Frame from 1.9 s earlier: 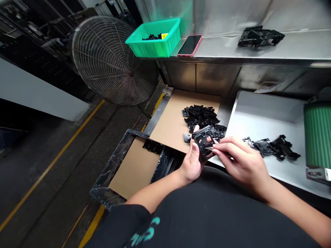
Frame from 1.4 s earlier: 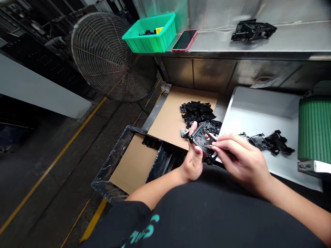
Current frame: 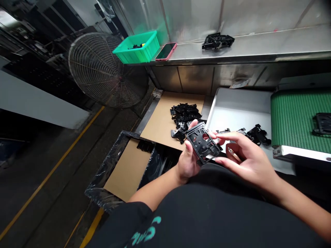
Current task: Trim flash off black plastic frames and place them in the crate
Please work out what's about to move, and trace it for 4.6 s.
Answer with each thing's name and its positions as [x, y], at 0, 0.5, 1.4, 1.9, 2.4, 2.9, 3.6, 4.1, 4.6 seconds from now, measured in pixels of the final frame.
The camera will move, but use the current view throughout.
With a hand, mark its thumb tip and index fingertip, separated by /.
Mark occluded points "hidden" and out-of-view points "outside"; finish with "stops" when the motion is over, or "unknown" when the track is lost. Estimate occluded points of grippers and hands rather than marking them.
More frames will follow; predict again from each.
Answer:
black plastic frame: [203, 143] [217, 144] [221, 141] [221, 136] [226, 133] [226, 129] [222, 128] [206, 133] [174, 128]
white-handled trimming knife: [233, 154] [252, 157] [264, 150] [256, 152] [258, 142] [257, 141] [241, 140] [226, 152] [200, 123]
left hand: [187, 139]/[195, 122] [215, 163]/[206, 121] [225, 169]/[203, 113] [228, 164]/[203, 110] [221, 138]/[208, 115] [224, 148]/[211, 112] [230, 155]/[208, 107] [217, 164]/[191, 114] [173, 154]/[160, 111]
right hand: [217, 158]/[217, 140] [223, 159]/[233, 154] [237, 156]/[241, 131] [229, 155]/[234, 133] [232, 146]/[238, 138] [234, 145]/[238, 134] [230, 145]/[223, 126] [212, 150]/[203, 137] [189, 127]/[185, 111]

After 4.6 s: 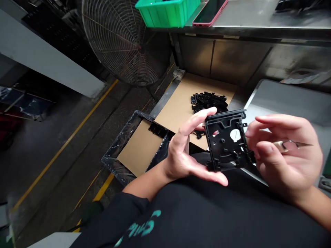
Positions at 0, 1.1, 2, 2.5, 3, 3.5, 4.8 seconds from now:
black plastic frame: [228, 141] [157, 131] [177, 120] [193, 126] [189, 125] [168, 124] [156, 129]
white-handled trimming knife: [283, 146] hidden [170, 109] [187, 115] [180, 111] [168, 114] hidden
left hand: [231, 186]/[204, 107] [147, 128]/[146, 120] [159, 120]/[157, 107] [170, 130]/[171, 108] [165, 128]/[164, 107] [164, 123]/[161, 109] [159, 136]/[155, 133]
right hand: [251, 143]/[251, 117] [150, 128]/[148, 117] [164, 111]/[172, 101] [179, 115]/[192, 104] [173, 114]/[185, 101] [160, 117]/[164, 106] unknown

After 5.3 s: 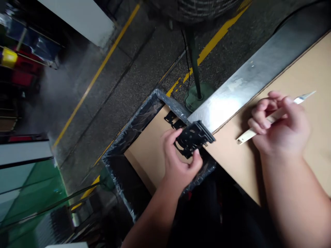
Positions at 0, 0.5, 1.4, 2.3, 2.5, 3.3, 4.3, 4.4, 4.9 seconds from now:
black plastic frame: [193, 138] outside outside outside outside outside [180, 137] [184, 133] [187, 133]
white-handled trimming knife: [274, 117] [279, 108] [267, 115] [267, 117] [269, 117] [269, 117] [263, 120] stops
left hand: [195, 152]/[183, 131] [300, 162]/[305, 115] outside outside outside outside/[330, 162] [180, 140]/[175, 134] [185, 138]/[180, 130] [195, 149]/[191, 139]
right hand: [278, 99]/[272, 98] [294, 96]/[264, 97] [281, 95]/[258, 95] [279, 95]/[261, 96] [282, 95]/[262, 96] [282, 94]/[263, 96] [271, 102]/[262, 105] [266, 103]/[261, 107] [264, 103]/[260, 107]

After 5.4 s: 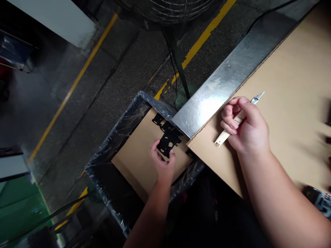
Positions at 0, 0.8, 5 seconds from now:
black plastic frame: [169, 141] outside [287, 147]
left hand: [171, 150]/[160, 141] outside/[328, 156] [271, 165]/[280, 146]
right hand: [240, 99]/[235, 104] [245, 91]/[233, 101] unknown

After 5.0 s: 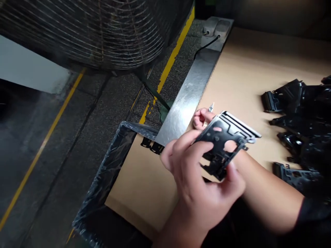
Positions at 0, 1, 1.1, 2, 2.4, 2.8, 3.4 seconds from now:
black plastic frame: [225, 145] [178, 159] [179, 158] [178, 159] [173, 163] [156, 172] [182, 165]
white-handled trimming knife: hidden [202, 130] [202, 130] [201, 130] [202, 129] [203, 129] [203, 122]
left hand: [223, 160]/[213, 148] [174, 162]/[172, 157] [171, 162]/[168, 155] [180, 165]/[172, 159] [176, 168]/[168, 162] [166, 181]/[150, 173] [190, 175]/[173, 166]

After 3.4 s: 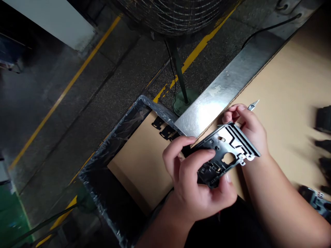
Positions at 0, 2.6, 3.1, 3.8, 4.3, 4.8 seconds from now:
black plastic frame: [223, 155] [242, 176] [170, 148] [186, 149] stops
white-handled trimming knife: [243, 117] [234, 126] [236, 126] [237, 126] [236, 127] [236, 129]
left hand: [221, 169]/[211, 153] [224, 185]/[219, 176] [172, 160]/[166, 152] [189, 154]/[186, 145] [186, 156]/[185, 149] [180, 146]/[175, 139]

